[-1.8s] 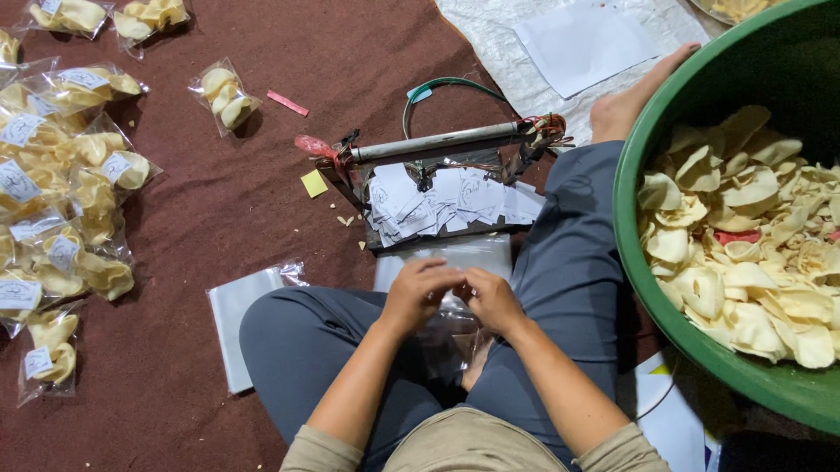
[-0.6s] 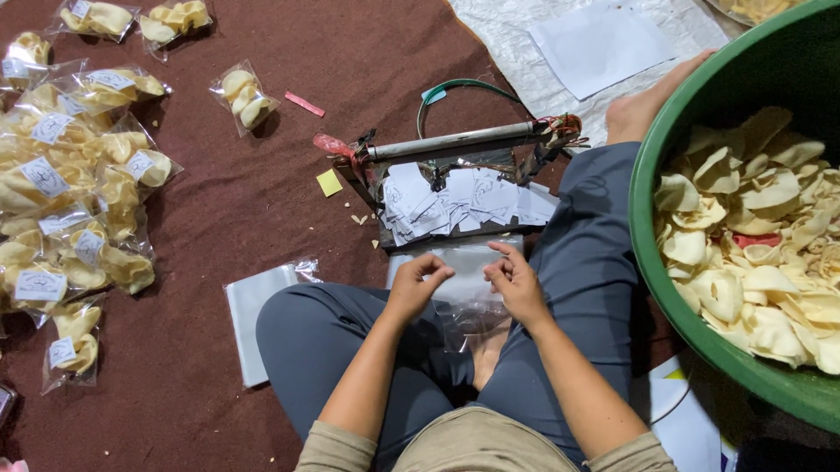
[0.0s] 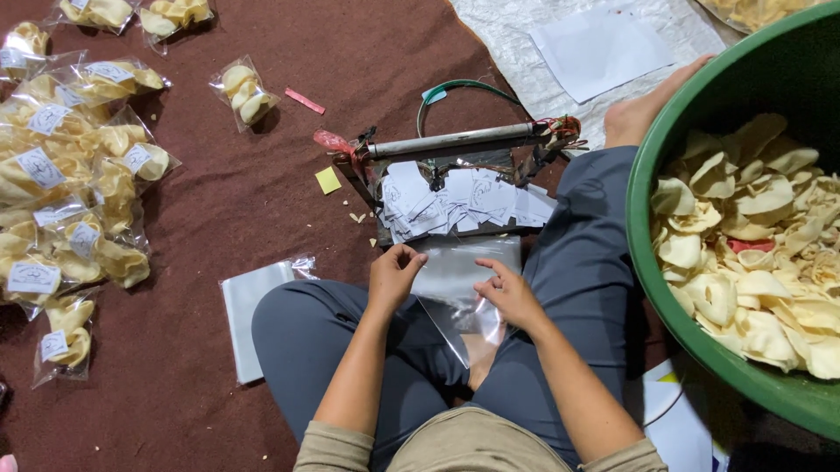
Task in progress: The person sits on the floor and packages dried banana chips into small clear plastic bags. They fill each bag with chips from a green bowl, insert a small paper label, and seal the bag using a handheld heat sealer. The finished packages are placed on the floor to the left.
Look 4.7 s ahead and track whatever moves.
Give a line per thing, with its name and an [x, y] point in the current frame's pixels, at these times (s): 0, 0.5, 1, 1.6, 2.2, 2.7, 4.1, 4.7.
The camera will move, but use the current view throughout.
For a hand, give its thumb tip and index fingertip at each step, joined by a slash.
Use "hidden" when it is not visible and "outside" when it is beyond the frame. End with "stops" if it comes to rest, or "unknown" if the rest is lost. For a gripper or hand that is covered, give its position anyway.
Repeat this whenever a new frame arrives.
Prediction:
small clear plastic bag: [459, 315] [453, 309] [444, 301] [460, 305] [463, 294] [461, 297] [471, 331] [474, 329]
handful of banana chips: hidden hidden hidden hidden hidden [688, 226] [491, 332] [481, 318]
left hand: [423, 258]/[416, 261] [421, 255]/[414, 256] [418, 250]/[411, 252] [431, 263]/[427, 267] [434, 261]/[431, 268] [433, 263]/[429, 270] [488, 332]/[490, 322] [488, 334]/[480, 342]
right hand: [476, 290]/[475, 261] [473, 316]/[466, 275] [479, 316]/[467, 277] [659, 280]/[660, 235] [672, 252]/[681, 208] [677, 266]/[679, 223] [501, 352]/[486, 347] [502, 335]/[479, 319]

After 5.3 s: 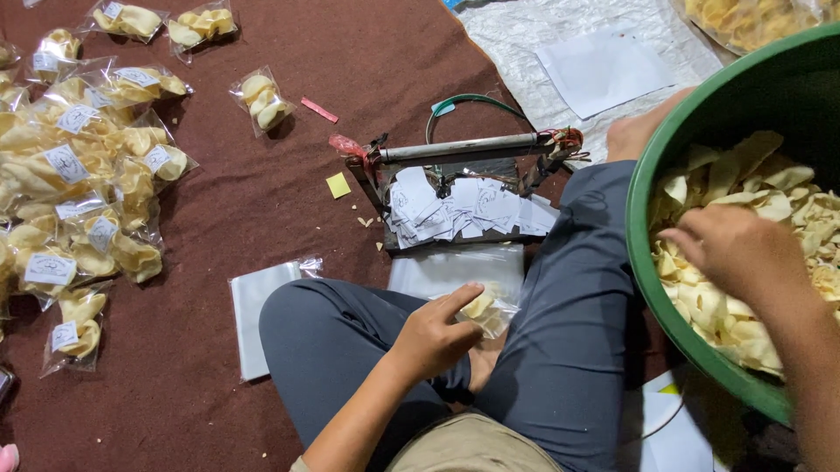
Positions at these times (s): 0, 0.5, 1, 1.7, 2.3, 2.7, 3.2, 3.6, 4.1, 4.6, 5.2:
small clear plastic bag: [487, 312] [480, 304] [484, 306] [481, 312] [474, 310] [473, 305] [484, 307] [483, 311] [485, 316] [507, 314] [510, 306]
handful of banana chips: hidden [686, 203] [699, 236] [774, 248] [499, 315] [506, 307] [490, 307] [487, 313] [501, 304] [516, 293] [520, 296]
left hand: [476, 322]/[469, 333] [474, 322]/[466, 326] [475, 323]/[467, 327] [474, 327]/[467, 331] [486, 327]/[484, 316] [495, 328]/[482, 326] [492, 322]/[485, 322] [492, 323]/[479, 328] [501, 340]/[497, 341] [492, 334]/[513, 294] [496, 329]/[508, 289]
right hand: [661, 241]/[685, 231] [675, 222]/[692, 201] [700, 256]/[695, 221] [774, 264]/[773, 228] [503, 327]/[490, 299] [502, 321]/[502, 281] [496, 327]/[494, 292] [488, 343]/[488, 301] [512, 339]/[511, 333] [541, 281]/[533, 266] [550, 293]/[535, 278]

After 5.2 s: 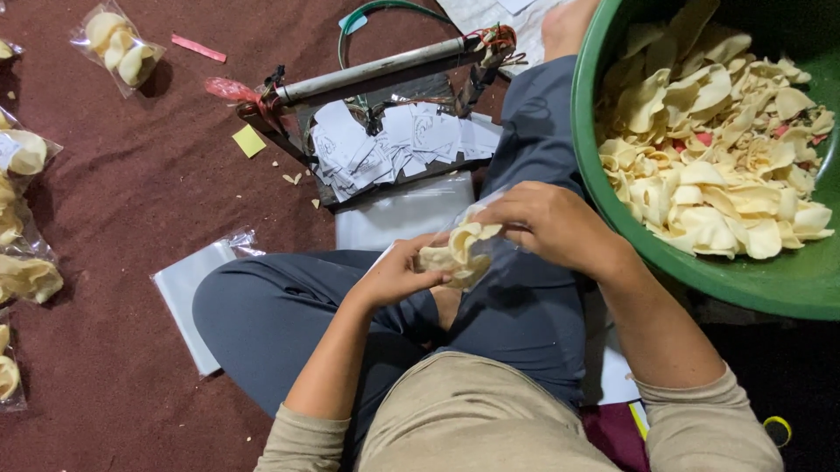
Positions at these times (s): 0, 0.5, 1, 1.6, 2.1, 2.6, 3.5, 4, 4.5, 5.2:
small clear plastic bag: [462, 254] [461, 260] [457, 273] [463, 299] [463, 293] [460, 262] [641, 193] [678, 191] [682, 190] [639, 215]
handful of banana chips: [470, 241] [471, 248] [463, 268] [466, 297] [467, 289] [463, 260] hidden hidden hidden hidden
handful of banana chips: hidden hidden hidden hidden [640, 164] [708, 140] outside [810, 119] [779, 134] [667, 191]
left hand: [452, 279]/[458, 236] [449, 291]/[465, 247] [451, 312]/[471, 260] [444, 328]/[479, 282] [451, 320]/[462, 294] [456, 290]/[471, 236] [660, 219]/[669, 161] [684, 222]/[710, 166] [686, 223]/[710, 162] [594, 266]/[625, 197]
right hand: [499, 234]/[482, 221] [492, 246]/[483, 225] [480, 288]/[475, 256] [611, 193]/[587, 131] [638, 174]/[628, 160] [685, 151]/[696, 129] [804, 137]/[819, 71] [820, 121]/[802, 91] outside/[826, 66] [700, 191]/[695, 170]

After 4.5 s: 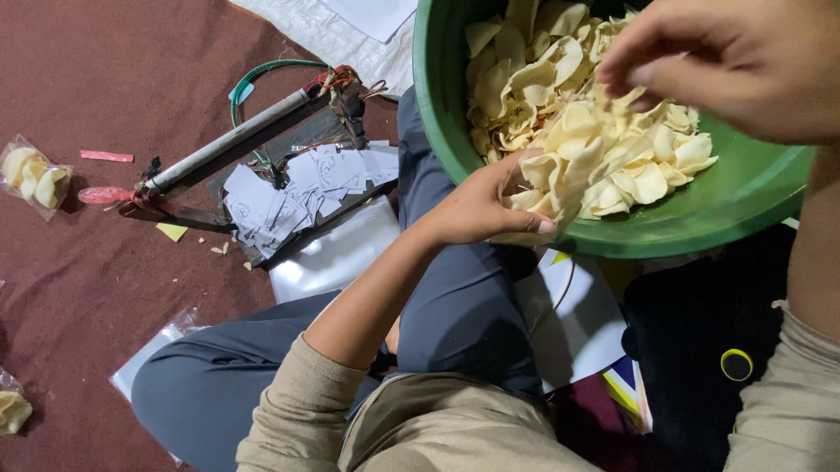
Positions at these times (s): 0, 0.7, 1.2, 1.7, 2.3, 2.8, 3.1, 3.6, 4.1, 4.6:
small clear plastic bag: [545, 197] [509, 233] [423, 351] [342, 282] [342, 276] [342, 273] stops
handful of banana chips: [588, 138] [524, 206] [422, 348] [342, 279] [342, 274] stops
left hand: [552, 228]/[564, 164] [490, 286]/[508, 212] [442, 377]/[441, 317] [358, 307]/[321, 251] [356, 301]/[325, 244] stops
right hand: [634, 72]/[600, 74] [535, 207]/[528, 188] [413, 343]/[432, 335] [377, 185]/[366, 170] [368, 179]/[365, 173] [378, 177]/[360, 167] [376, 175]/[364, 168] [379, 173]/[351, 165] [375, 171]/[364, 165] [363, 181]/[363, 179]

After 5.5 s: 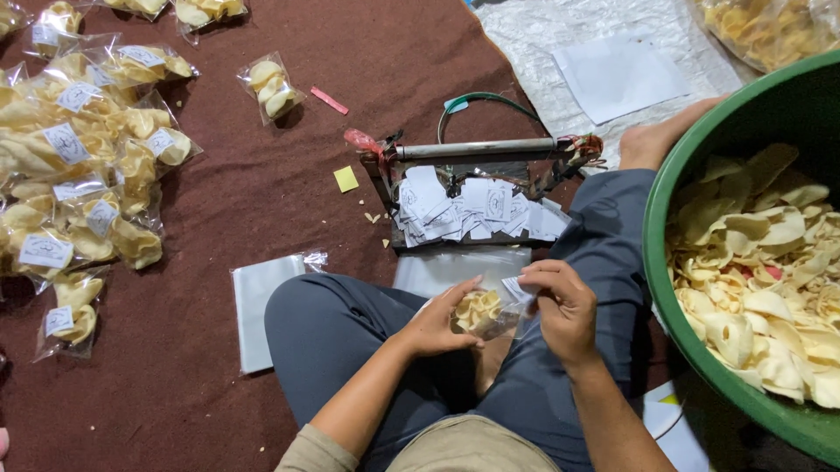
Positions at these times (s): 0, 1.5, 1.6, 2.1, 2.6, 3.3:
small clear plastic bag: [482, 311] [497, 289] [498, 292] [503, 303] [500, 319] [505, 308]
small white paper label: [517, 288] [513, 268] [507, 271] [511, 278] [496, 296] hidden
left hand: [482, 350]/[482, 276] [503, 308]/[494, 245] [500, 310]/[495, 246] [495, 322]/[501, 260] [494, 340]/[494, 260] [509, 353]/[500, 264]
right hand: [535, 281]/[519, 279] [525, 255]/[526, 267] [516, 262]/[520, 273] [519, 281]/[528, 285] [512, 301]/[508, 295] [521, 289]/[517, 285]

